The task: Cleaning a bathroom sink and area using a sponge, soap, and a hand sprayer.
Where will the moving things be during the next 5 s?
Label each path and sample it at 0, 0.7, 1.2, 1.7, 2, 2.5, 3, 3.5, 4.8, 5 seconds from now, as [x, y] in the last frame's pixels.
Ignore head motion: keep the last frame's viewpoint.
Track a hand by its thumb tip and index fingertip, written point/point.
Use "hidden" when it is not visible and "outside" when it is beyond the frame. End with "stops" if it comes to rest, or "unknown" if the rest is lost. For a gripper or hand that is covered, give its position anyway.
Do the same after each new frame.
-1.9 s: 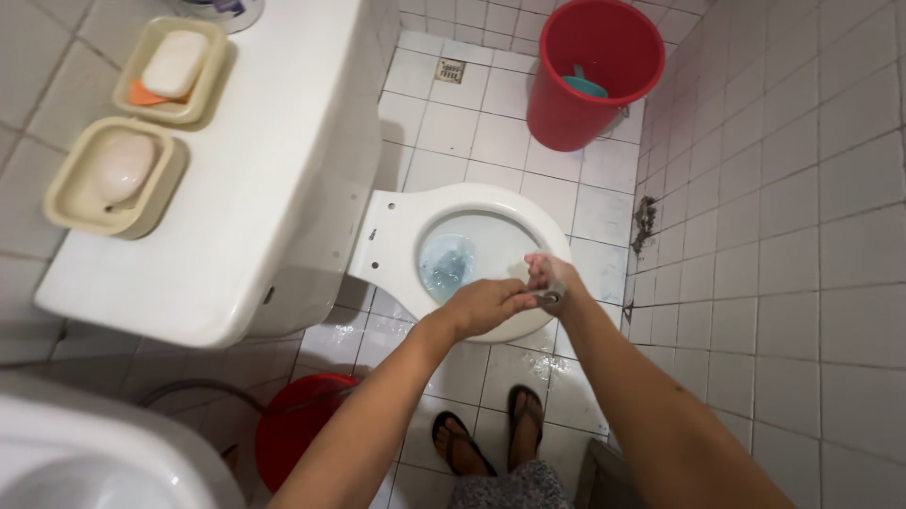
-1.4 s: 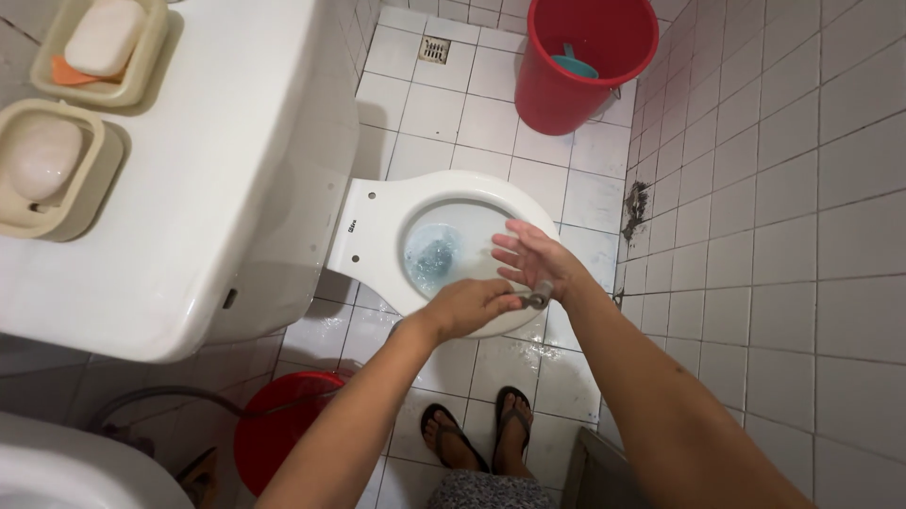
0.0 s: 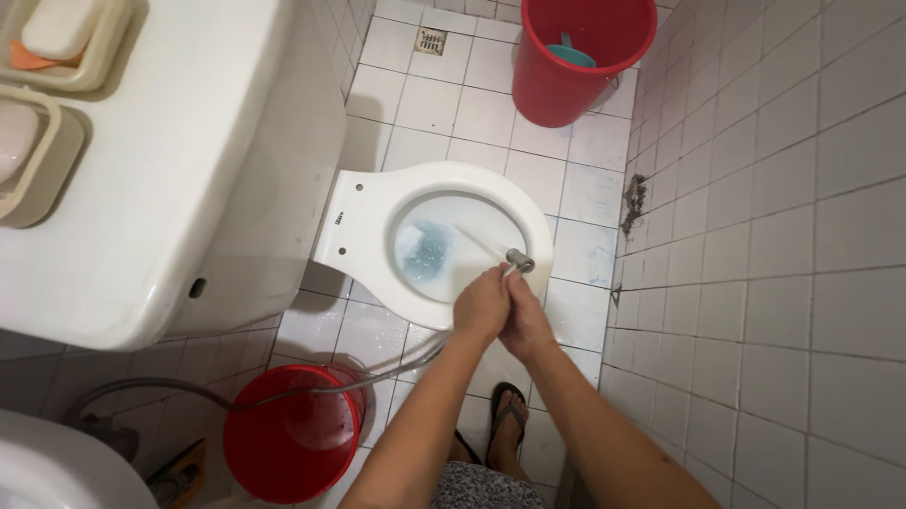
metal hand sprayer with hose: [511, 269] [498, 282] [444, 314] [505, 349] [466, 373] [476, 365] [438, 286] [507, 275] [587, 433] [577, 465]
left hand: [506, 275]/[504, 272] [459, 300]/[460, 302] [389, 298]/[398, 298] [403, 309]/[414, 314] [414, 312]/[421, 324] [396, 310]/[399, 314] [368, 282]/[383, 287] [416, 254]/[423, 254] [512, 360]/[515, 372] [504, 381]/[506, 389]
right hand: [518, 270]/[498, 267] [505, 250]/[496, 254] [438, 281]/[428, 294] [500, 313]/[491, 326] [461, 342]/[447, 352] [467, 332]/[456, 342] [435, 251]/[423, 255] [516, 239]/[502, 240] [601, 413]/[591, 401] [591, 443]/[582, 427]

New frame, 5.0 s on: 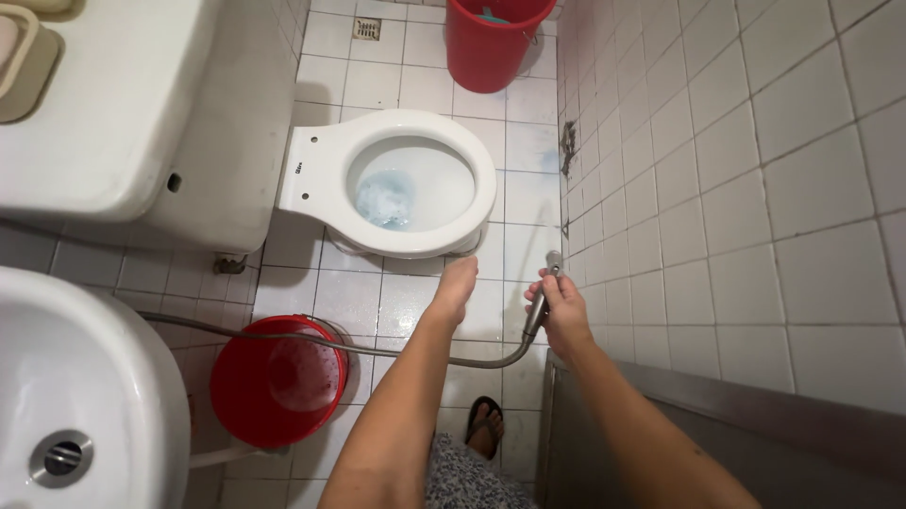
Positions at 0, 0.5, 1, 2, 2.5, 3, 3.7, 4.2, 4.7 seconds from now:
metal hand sprayer with hose: [541, 301] [459, 346] [426, 387] [441, 384] [392, 330] [180, 254] outside outside outside
left hand: [474, 263]/[478, 272] [422, 290]/[433, 298] [384, 319]/[395, 318] [371, 315]/[391, 328] [355, 304]/[370, 298] [52, 299]/[97, 267] outside outside outside
right hand: [547, 276]/[540, 273] [449, 331]/[438, 330] [407, 383]/[398, 385] [422, 376]/[411, 380] [362, 359]/[356, 338] [92, 361]/[87, 321] outside outside outside

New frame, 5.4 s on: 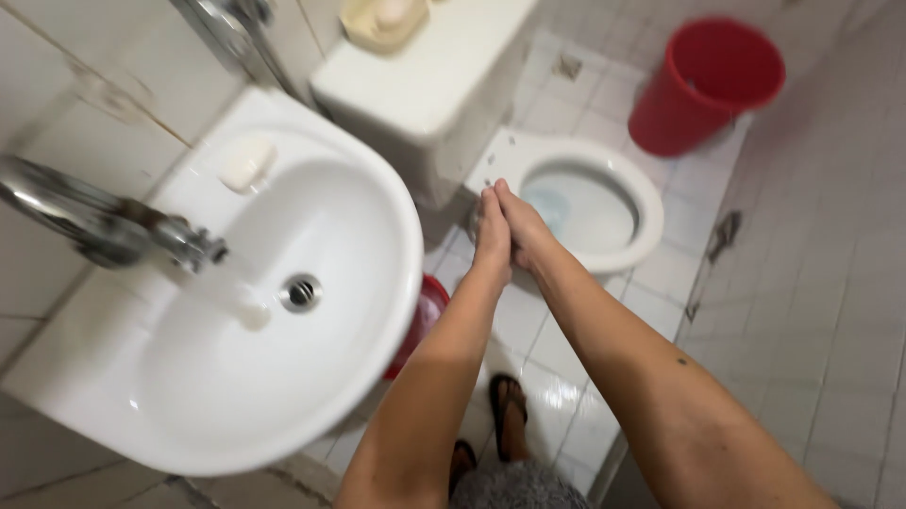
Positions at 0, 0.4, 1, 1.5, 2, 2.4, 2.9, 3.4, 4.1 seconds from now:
small red bucket with wire handle: [425, 314] [425, 314] [454, 251] [500, 243] [559, 262] [568, 279] [556, 283] [559, 306] [559, 314]
left hand: [486, 191]/[496, 193] [482, 285]/[470, 283] [454, 314]/[445, 303] [487, 297]/[483, 296] [516, 306]/[515, 302] [533, 327]/[533, 326] [526, 337]/[531, 333] [518, 358]/[530, 349] [518, 324]/[529, 322]
right hand: [501, 181]/[480, 201] [516, 267]/[512, 270] [529, 277]/[524, 281] [536, 287]/[531, 291] [556, 318]/[565, 309] [544, 311]/[540, 309] [546, 325]/[546, 330] [539, 338]/[542, 343] [550, 343]/[543, 340]

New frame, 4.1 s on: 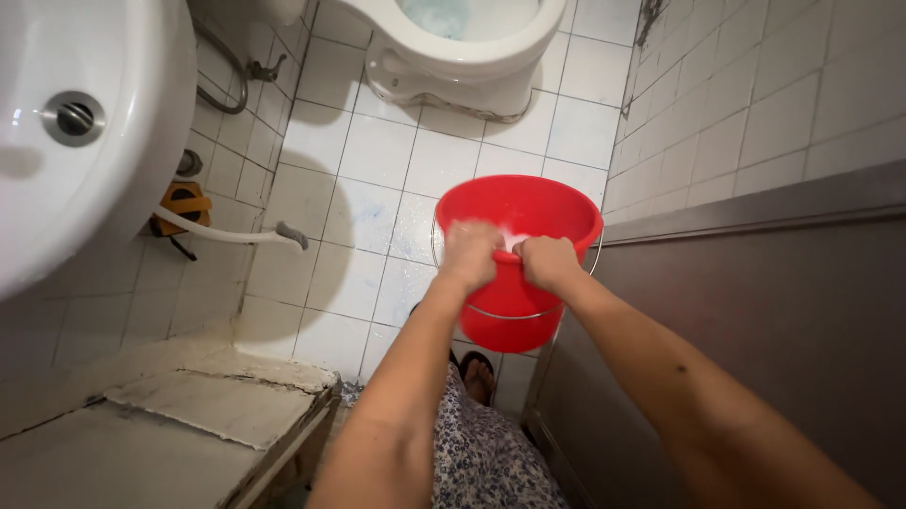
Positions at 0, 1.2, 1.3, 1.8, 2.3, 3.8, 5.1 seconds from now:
small red bucket with wire handle: [517, 257] [450, 230] [455, 227] [501, 189] [499, 170] [494, 237] [729, 123]
left hand: [485, 256]/[499, 249] [366, 242]/[372, 254] [371, 235]/[380, 245] [418, 184]/[425, 203] [414, 168]/[421, 184] [404, 249]/[392, 258] [692, 48]/[640, 82]
right hand: [534, 266]/[524, 265] [516, 229]/[504, 211] [522, 227]/[510, 208] [567, 176]/[566, 183] [571, 170]/[566, 179] [564, 199]/[556, 203] [681, 126]/[694, 120]

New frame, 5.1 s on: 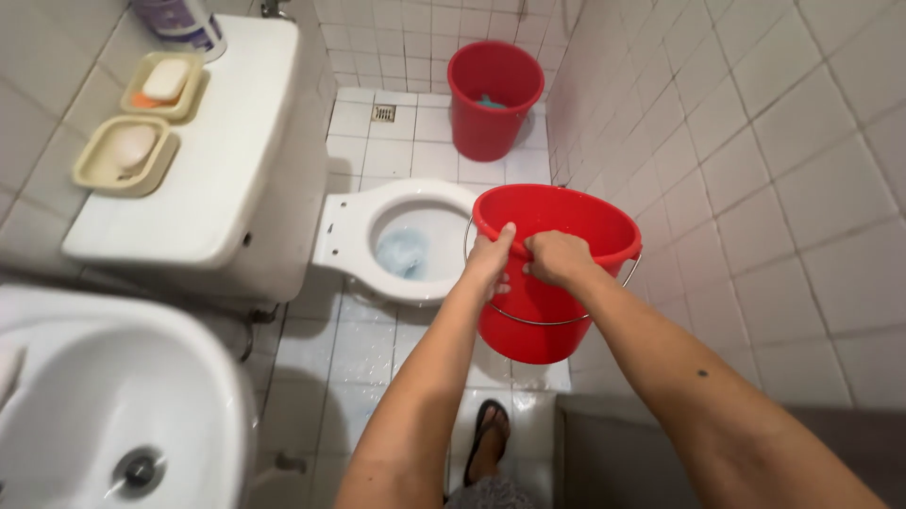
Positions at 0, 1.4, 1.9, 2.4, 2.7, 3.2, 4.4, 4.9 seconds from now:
small red bucket with wire handle: [549, 269] [453, 77] [425, 108] [406, 139] [410, 145] [405, 153] [426, 184] [426, 184]
left hand: [513, 224]/[497, 242] [435, 117]/[414, 120] [413, 145]/[394, 149] [406, 171]/[386, 179] [409, 173]/[389, 181] [406, 186]/[397, 189] [195, 117]/[216, 124] outside
right hand: [528, 270]/[537, 264] [500, 99]/[503, 105] [467, 121]/[464, 124] [460, 154]/[465, 159] [463, 157]/[467, 163] [462, 158]/[466, 165] [220, 100]/[232, 119] outside/[9, 227]

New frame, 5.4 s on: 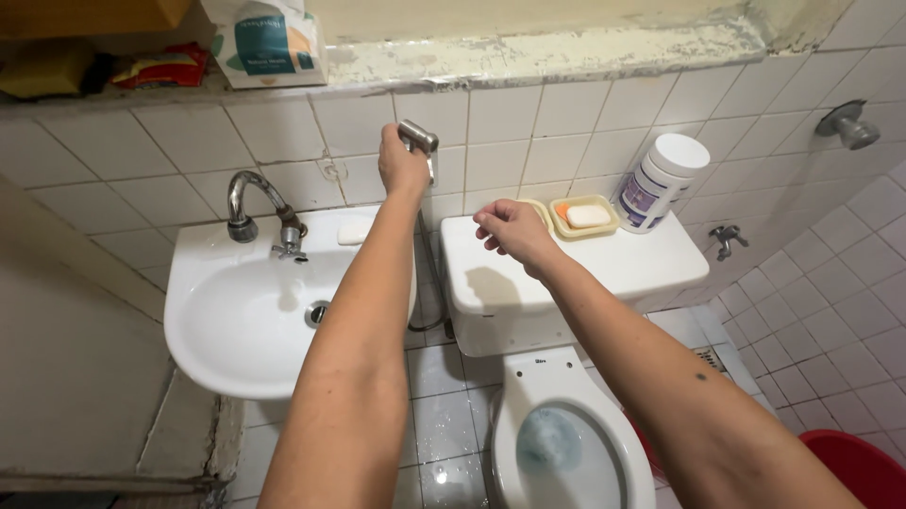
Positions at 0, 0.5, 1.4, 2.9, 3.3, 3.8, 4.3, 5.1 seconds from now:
metal hand sprayer with hose: [415, 141] [416, 128] [379, 290] outside outside outside outside outside
left hand: [419, 148]/[401, 129] [419, 139]/[401, 115] [401, 263]/[379, 284] [315, 483]/[327, 481] [302, 490]/[315, 486] outside outside outside
right hand: [478, 218]/[478, 225] [457, 183]/[455, 172] [393, 307]/[397, 280] outside/[329, 499] [325, 504]/[320, 496] outside outside outside

